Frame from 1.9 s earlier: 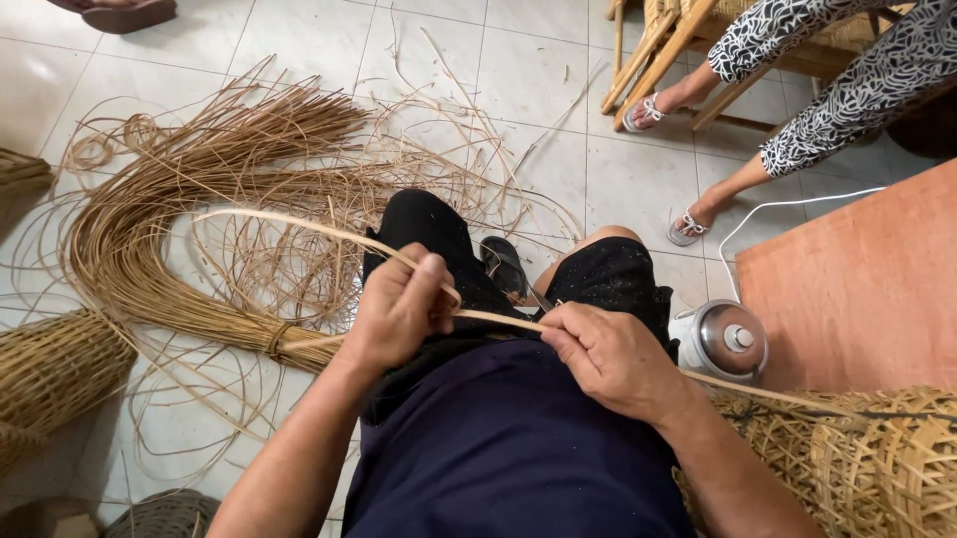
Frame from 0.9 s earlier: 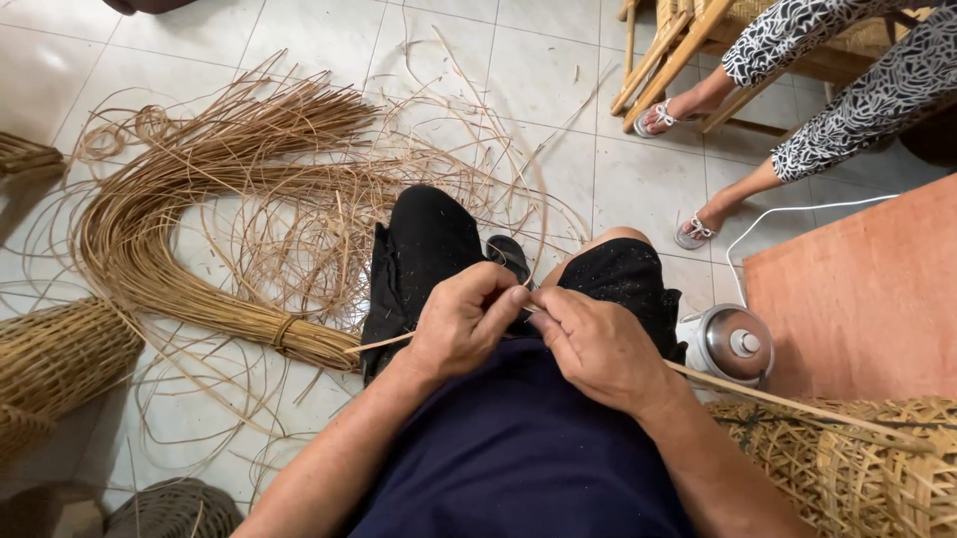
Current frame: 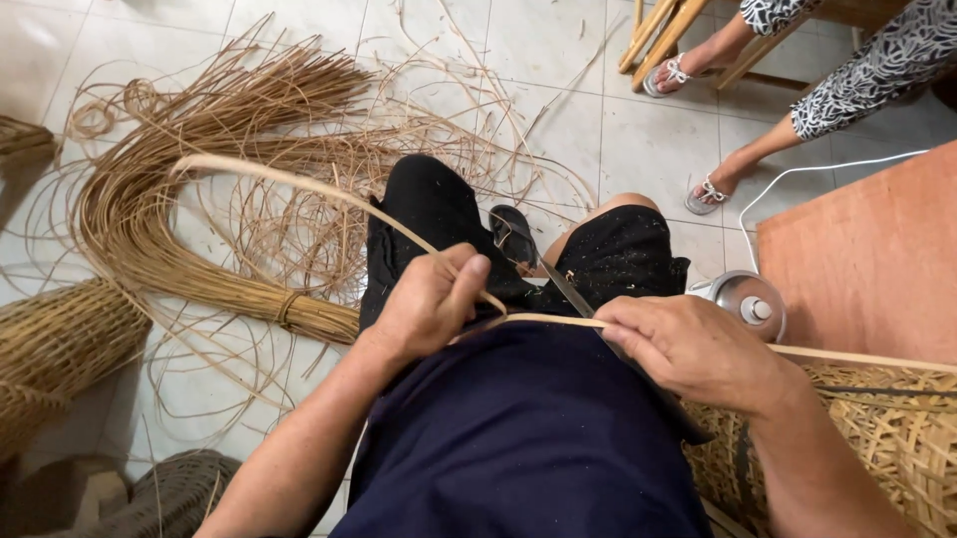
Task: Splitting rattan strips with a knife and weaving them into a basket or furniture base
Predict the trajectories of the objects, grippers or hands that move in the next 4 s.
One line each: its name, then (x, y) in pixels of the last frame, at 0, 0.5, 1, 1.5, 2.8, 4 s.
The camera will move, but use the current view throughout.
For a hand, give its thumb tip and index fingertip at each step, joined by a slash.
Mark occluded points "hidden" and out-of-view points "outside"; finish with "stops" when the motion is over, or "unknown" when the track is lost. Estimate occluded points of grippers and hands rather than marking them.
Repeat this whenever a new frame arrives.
flat split rattan strip: (703, 339) (668, 341) (750, 322) (695, 312) hidden outside
thin pale rattan peel: (336, 193) (251, 224) hidden hidden hidden hidden
left hand: (481, 265)/(478, 300) (321, 230)/(330, 265) unknown
right hand: (614, 328)/(617, 343) (685, 349)/(670, 351) (700, 315)/(677, 303) (719, 324)/(694, 304) outside outside/(796, 25)

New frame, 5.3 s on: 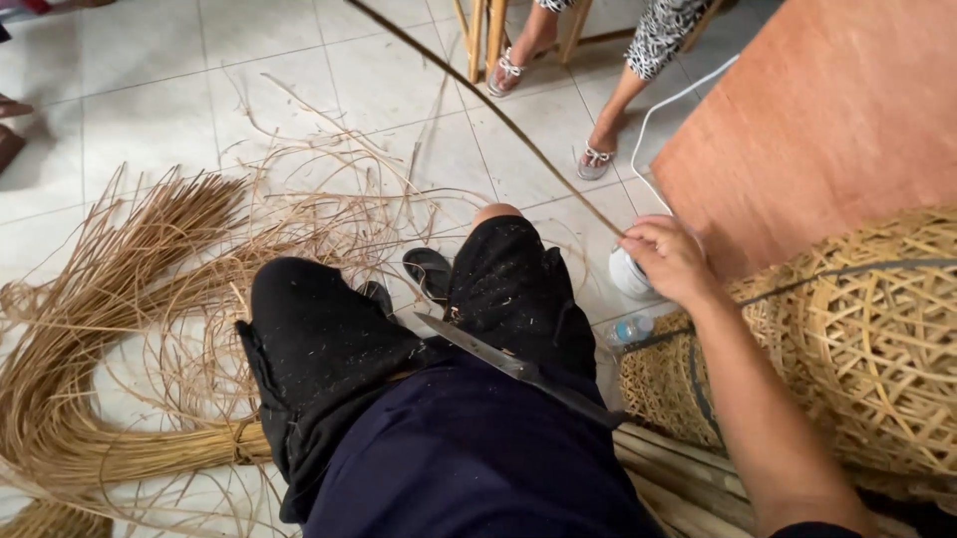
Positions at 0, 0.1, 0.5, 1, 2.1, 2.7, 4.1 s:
flat split rattan strip: (501, 114) (534, 117) (538, 150) outside stops
tied bundle of rattan canes: (52, 366) (52, 366) (52, 366) (52, 366) (52, 366) outside outside
right hand: (628, 252)/(629, 243) (622, 265)/(622, 263) (611, 306)/(609, 310) (696, 287)/(688, 300) (313, 339)/(302, 325) (267, 393)/(255, 381) (102, 432)/(99, 436)

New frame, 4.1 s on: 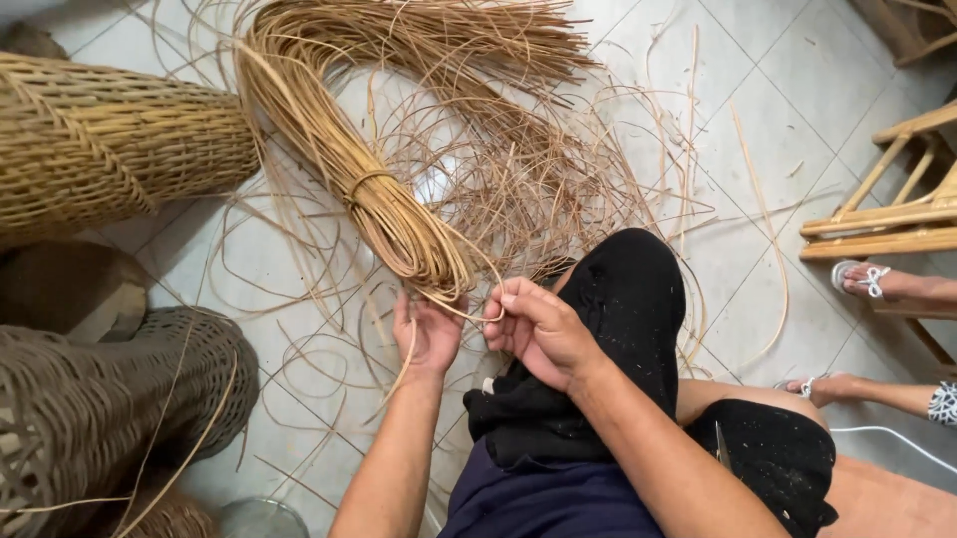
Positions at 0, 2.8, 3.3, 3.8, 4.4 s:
long round rattan cane: (486, 317) outside outside outside outside
right hand: (507, 297)/(499, 294) outside outside outside outside

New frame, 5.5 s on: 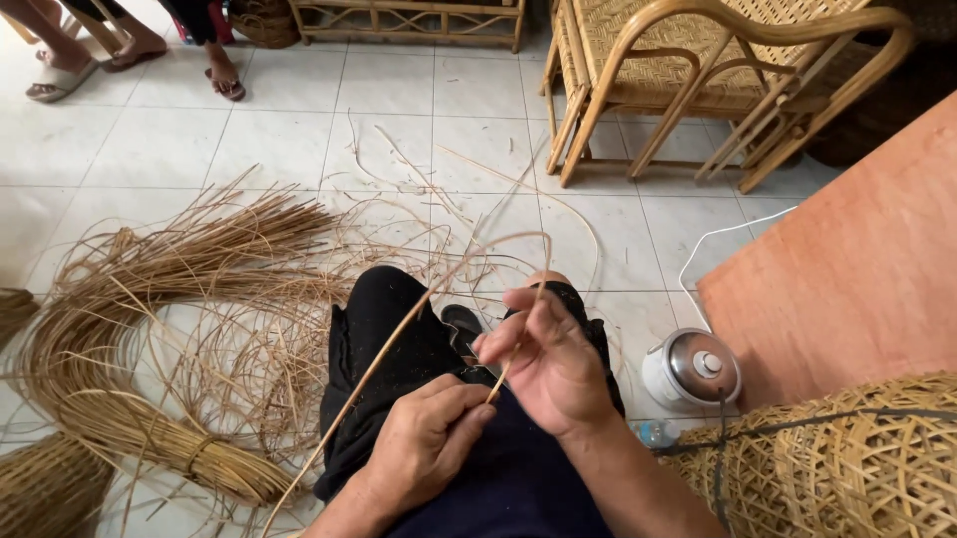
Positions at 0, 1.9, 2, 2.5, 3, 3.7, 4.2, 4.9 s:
long dark-handled knife: (553, 405) (553, 405) (553, 405) (553, 405) (553, 405) (553, 405) (563, 420) (539, 363)
long round rattan cane: (419, 306) (381, 142) (350, 254) (279, 247) (354, 281) (338, 349) (325, 364) (325, 361)
left hand: (488, 414)/(495, 403) (212, 419)/(171, 342) (414, 473)/(431, 391) unknown
right hand: (544, 311)/(508, 298) (455, 222)/(425, 228) (388, 288)/(365, 291) (390, 373)/(371, 382) (462, 301)/(433, 305) (535, 358)/(527, 380) (595, 463)/(582, 418) (566, 438)/(559, 393)

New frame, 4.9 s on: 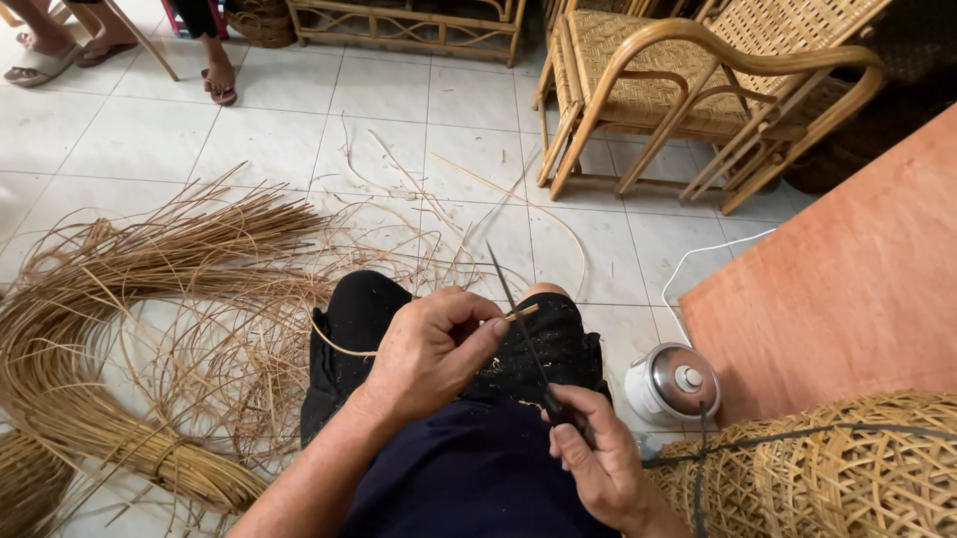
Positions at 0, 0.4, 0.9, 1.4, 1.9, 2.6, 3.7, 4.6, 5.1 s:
long dark-handled knife: (535, 359) (531, 352) (520, 368) (515, 359) (535, 416) (542, 431) stops
long round rattan cane: (332, 345) (345, 354) (337, 338) (338, 350) (299, 332) (338, 311) (367, 299) (385, 305) (388, 307)
left hand: (497, 330)/(495, 334) (524, 373)/(526, 380) (487, 327)/(485, 346) (496, 359)/(492, 367) (451, 316)/(458, 311) (515, 372)/(513, 369) (491, 365)/(492, 377) (477, 416)/(491, 410) (480, 426)/(494, 420)
right hand: (559, 433)/(553, 389) (552, 424)/(549, 384) (544, 440)/(534, 401) (541, 428)/(529, 392) (575, 464)/(565, 435) (574, 375)/(549, 378) (511, 390)/(516, 396) (518, 424)/(514, 428) (520, 433)/(514, 431)

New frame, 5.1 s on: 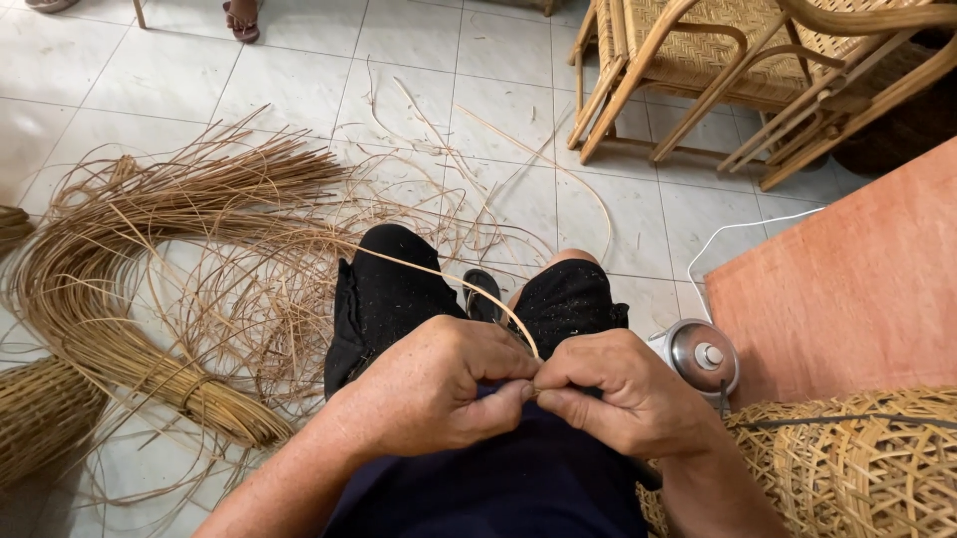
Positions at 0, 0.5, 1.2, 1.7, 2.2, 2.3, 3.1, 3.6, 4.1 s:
long round rattan cane: (422, 269) (426, 269) (442, 249) (382, 250) (358, 293) (360, 298) (380, 294) (380, 301) (378, 307)
left hand: (513, 400)/(527, 395) (518, 405)/(535, 397) (526, 361)/(543, 359) (551, 369)/(526, 333) (538, 332)/(540, 337) (530, 329)/(539, 332) (541, 338)/(543, 336) (541, 336)/(542, 335) (544, 328)/(547, 321)
right hand: (550, 409)/(544, 406) (554, 414)/(550, 412) (559, 369)/(560, 374) (565, 349)/(564, 358) (553, 327)/(555, 329) (548, 323)/(572, 330) (548, 328)/(559, 340) (554, 322)/(571, 344) (553, 309)/(576, 338)

